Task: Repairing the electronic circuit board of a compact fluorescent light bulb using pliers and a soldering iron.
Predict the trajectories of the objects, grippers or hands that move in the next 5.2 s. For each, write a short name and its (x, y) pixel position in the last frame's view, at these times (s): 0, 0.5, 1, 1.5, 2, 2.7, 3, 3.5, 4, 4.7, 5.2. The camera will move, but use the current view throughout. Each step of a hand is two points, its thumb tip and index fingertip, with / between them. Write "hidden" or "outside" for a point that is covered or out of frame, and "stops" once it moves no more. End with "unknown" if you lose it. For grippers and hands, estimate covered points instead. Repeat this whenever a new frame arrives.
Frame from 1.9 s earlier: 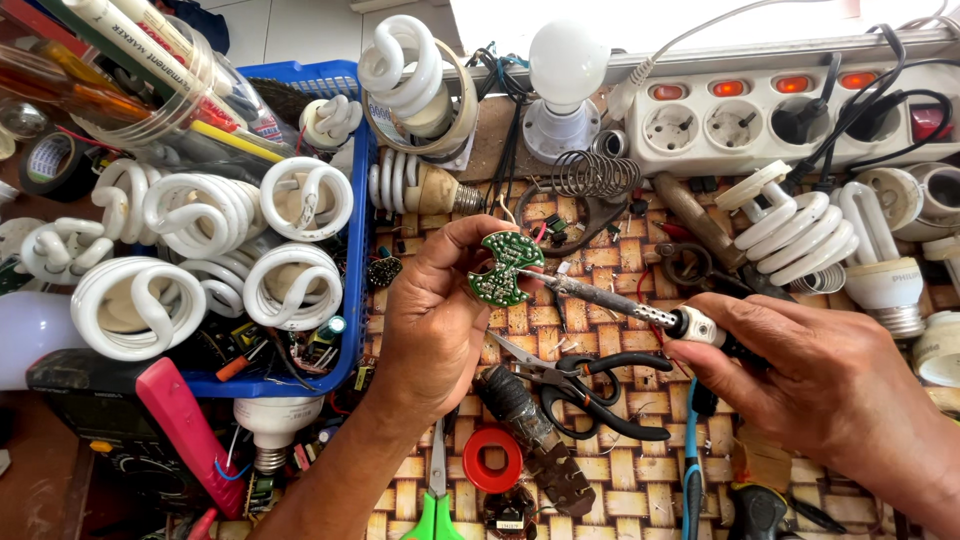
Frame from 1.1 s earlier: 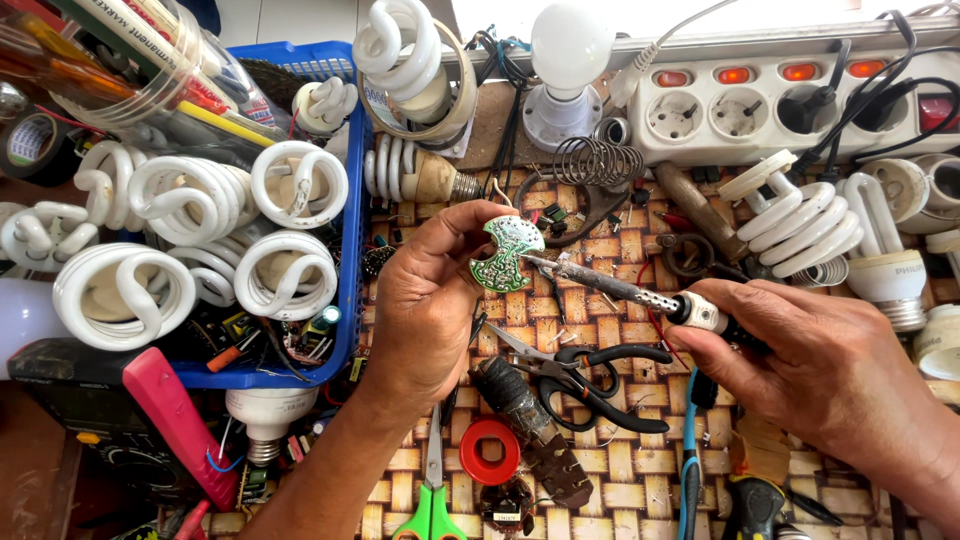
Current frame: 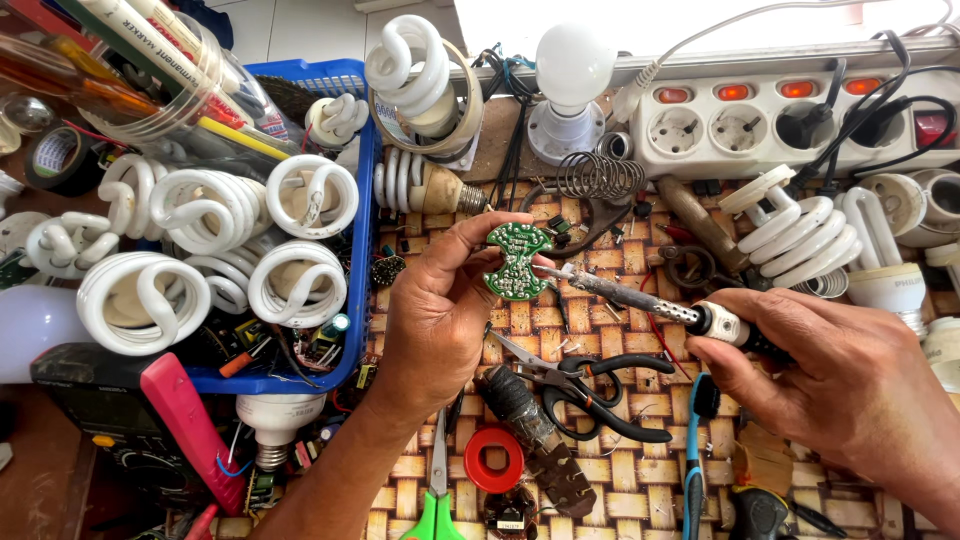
soldering iron: (705, 320) (705, 315) (702, 315) (701, 319) (696, 321) (691, 323) (691, 322) (689, 320) (690, 325) stops
left hand: (514, 270)/(519, 219) (504, 282)/(526, 233) (501, 281)/(521, 229) (512, 277)/(521, 232) (507, 287)/(527, 228) (508, 301)/(522, 233) (523, 292)/(520, 232) (522, 289)/(519, 232) (510, 291)/(517, 237) (519, 284)/(519, 237) (522, 285)/(519, 239)
right hand: (699, 353)/(715, 302) (697, 348)/(719, 300) (693, 343)/(721, 297) (690, 348)/(719, 300) (684, 351)/(713, 300) (680, 351)/(709, 301) (678, 350)/(711, 301) (678, 352)/(708, 300) (679, 356)/(705, 303) stops

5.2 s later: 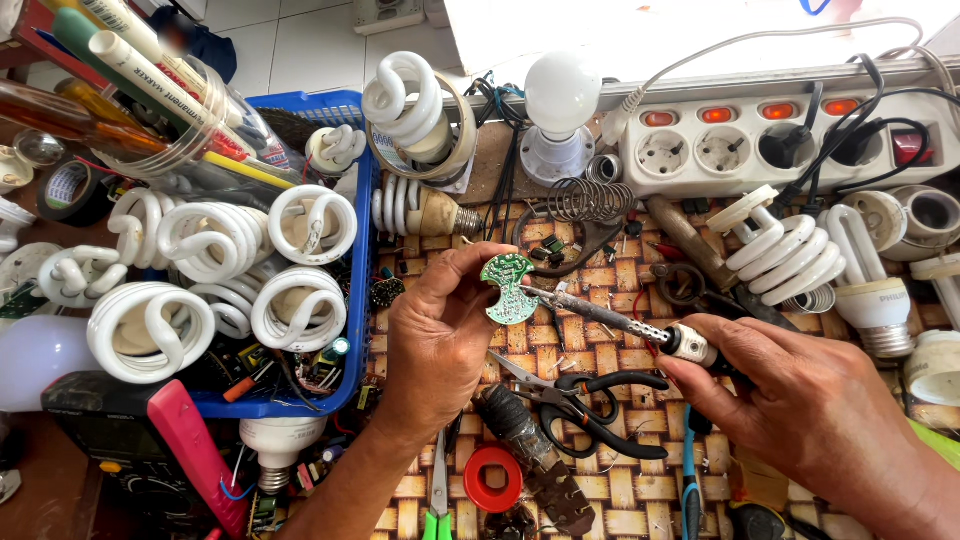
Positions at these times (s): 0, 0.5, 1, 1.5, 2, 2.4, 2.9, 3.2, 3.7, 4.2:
small green circuit board: (509, 288) (506, 293) (508, 297) (505, 302) (505, 301) (506, 305) (506, 304) (506, 303) (503, 297) (559, 346)
soldering iron: (674, 341) (678, 344) (682, 344) (680, 351) (677, 345) (677, 348) (676, 344) (676, 345) (676, 342) (588, 325)
left hand: (513, 299)/(509, 256) (500, 325)/(513, 262) (497, 325)/(517, 260) (491, 312)/(515, 269) (503, 291)/(516, 265) (499, 302)/(511, 270) (507, 299)/(512, 266) (506, 297)/(510, 267) (507, 292)/(508, 261) (558, 332)/(557, 282)
right hand: (668, 373)/(688, 320) (670, 373)/(686, 320) (675, 374)/(691, 324) (676, 384)/(691, 332) (671, 373)/(684, 323) (671, 377)/(684, 327) (671, 372)/(686, 326) (670, 373)/(686, 324) (670, 370)/(690, 322) (551, 391)/(571, 299)

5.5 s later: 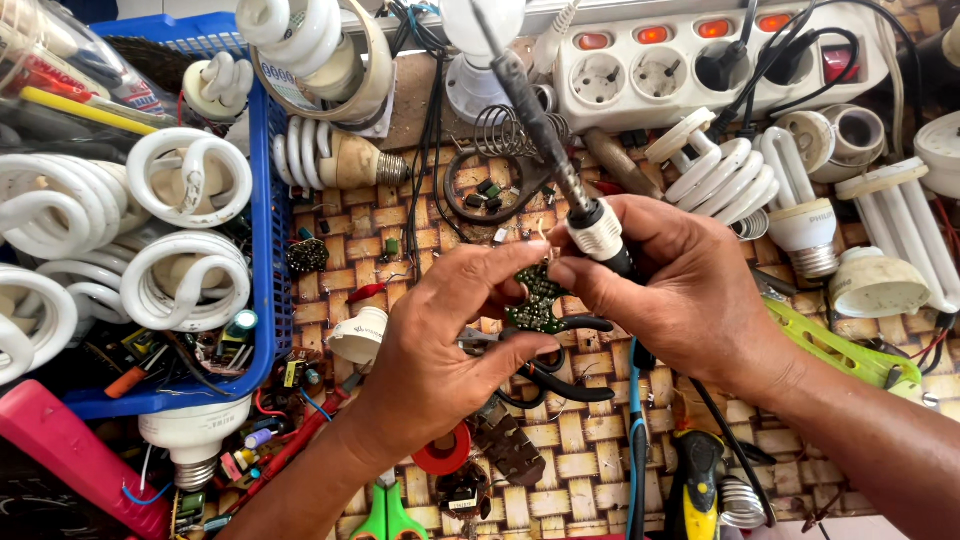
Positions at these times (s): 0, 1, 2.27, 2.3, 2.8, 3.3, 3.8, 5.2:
small green circuit board: (537, 297) (411, 215) (400, 222) (399, 223) (407, 225) stops
soldering iron: (590, 219) (621, 239) (624, 234) (623, 234) (624, 239) stops
left hand: (556, 343)/(541, 251) (447, 235)/(380, 181) (432, 246)/(370, 179) (433, 246)/(368, 178) (435, 248)/(376, 183) (435, 249)/(383, 187) (434, 251)/(388, 188) (433, 249)/(393, 188)
right hand: (555, 272)/(555, 248) (618, 257)/(621, 216) (624, 256)/(635, 215) (624, 255)/(635, 214) (623, 260)/(631, 221) (626, 260)/(633, 221) (620, 262)/(627, 225) (615, 266)/(629, 228)

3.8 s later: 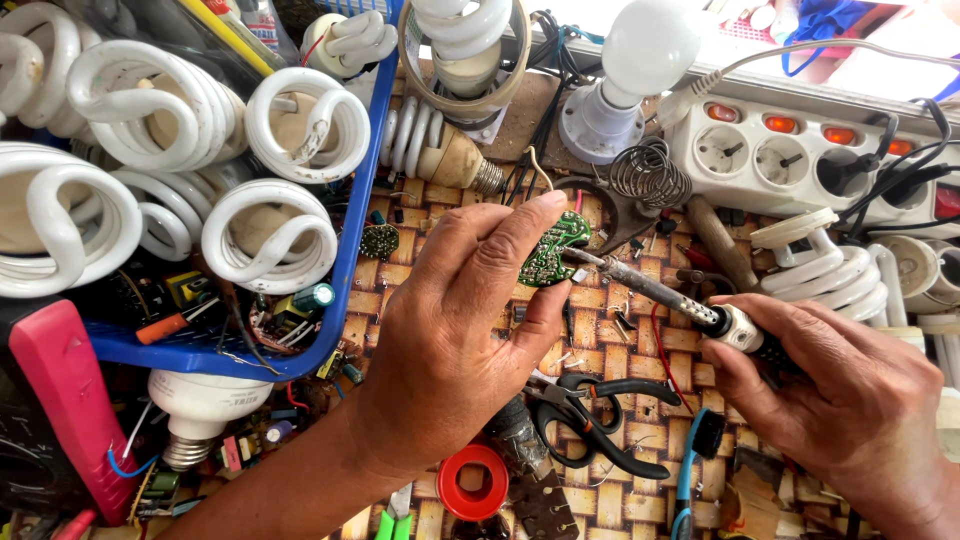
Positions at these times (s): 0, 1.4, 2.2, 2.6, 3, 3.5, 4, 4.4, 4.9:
small green circuit board: (552, 251) (556, 251) (552, 249) (551, 249) (551, 250) (545, 251) (546, 252) (546, 252) (540, 228)
soldering iron: (722, 321) (722, 324) (712, 325) (712, 323) (712, 323) (710, 326) (706, 328) (717, 330) (746, 324)
left hand: (556, 279)/(553, 203) (561, 278)/(560, 205) (558, 277)/(553, 203) (556, 274)/(554, 205) (552, 274)/(554, 207) (552, 266)/(552, 211) (558, 268)/(548, 218) (557, 271)/(551, 222) (549, 258)/(531, 203)
right hand: (715, 339)/(733, 305) (710, 343)/(734, 308) (705, 348)/(731, 311) (701, 352)/(731, 310) (700, 348)/(735, 309) (690, 354)/(733, 310) (684, 357)/(732, 316) (680, 356)/(743, 317) (729, 341)/(768, 305)

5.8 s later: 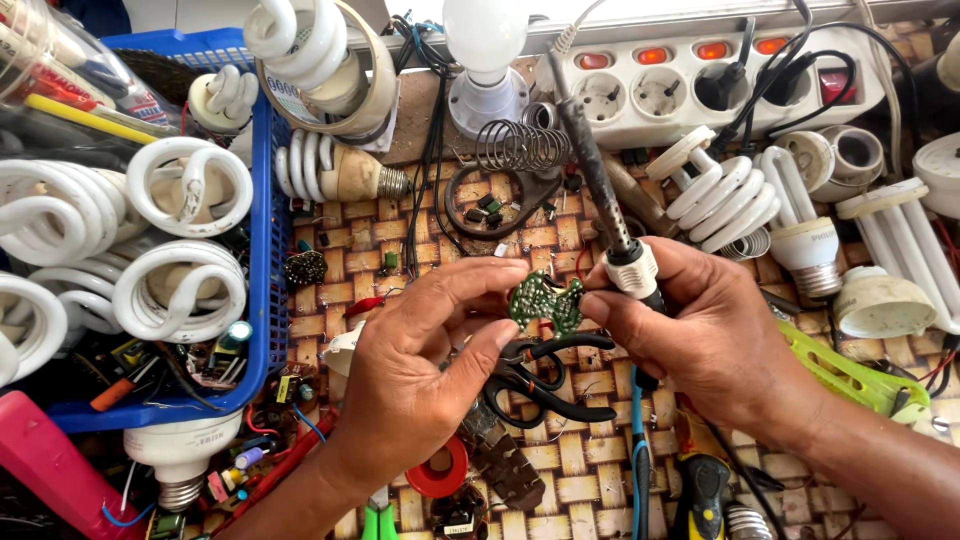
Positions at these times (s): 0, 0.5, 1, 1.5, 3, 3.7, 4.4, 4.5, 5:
small green circuit board: (546, 305) (459, 277) (409, 243) (415, 247) (419, 251) stops
soldering iron: (627, 258) (609, 274) (629, 262) (624, 264) stops
left hand: (509, 329)/(516, 278) (494, 311)/(452, 226) (424, 274)/(395, 193) (428, 280)/(401, 197) (434, 285)/(404, 202) (434, 280)/(403, 200) (435, 281)/(405, 203) stops
right hand: (587, 305)/(594, 298) (619, 304)/(601, 272) (617, 282)/(636, 237) (609, 283)/(630, 242) (615, 290)/(638, 252) (612, 302)/(638, 254) stops

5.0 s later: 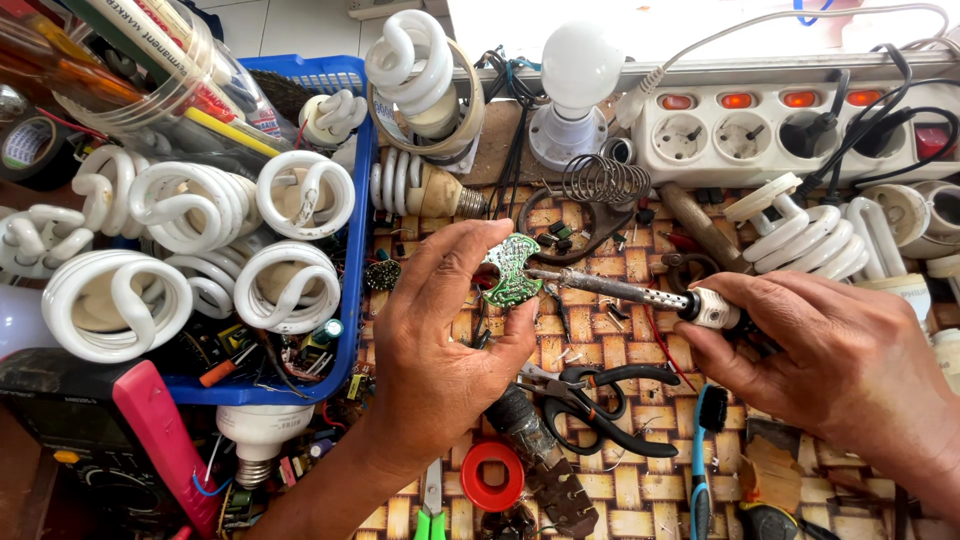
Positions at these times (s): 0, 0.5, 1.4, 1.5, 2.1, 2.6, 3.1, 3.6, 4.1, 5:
left hand: (523, 298)/(503, 227) (522, 297)/(503, 230) (522, 296)/(504, 229) (523, 295)/(505, 228) (522, 296)/(504, 230) (522, 296)/(507, 230) (524, 295)/(506, 228) (522, 284)/(513, 234) (526, 281)/(515, 239) (531, 283)/(484, 234)
right hand: (688, 335)/(718, 289) (689, 334)/(718, 288) (687, 334)/(718, 287) (685, 333)/(716, 287) (690, 330)/(719, 287) (689, 333)/(718, 287) (688, 331)/(720, 289) (682, 338)/(721, 288) (690, 351)/(732, 287) (682, 314)/(722, 294)

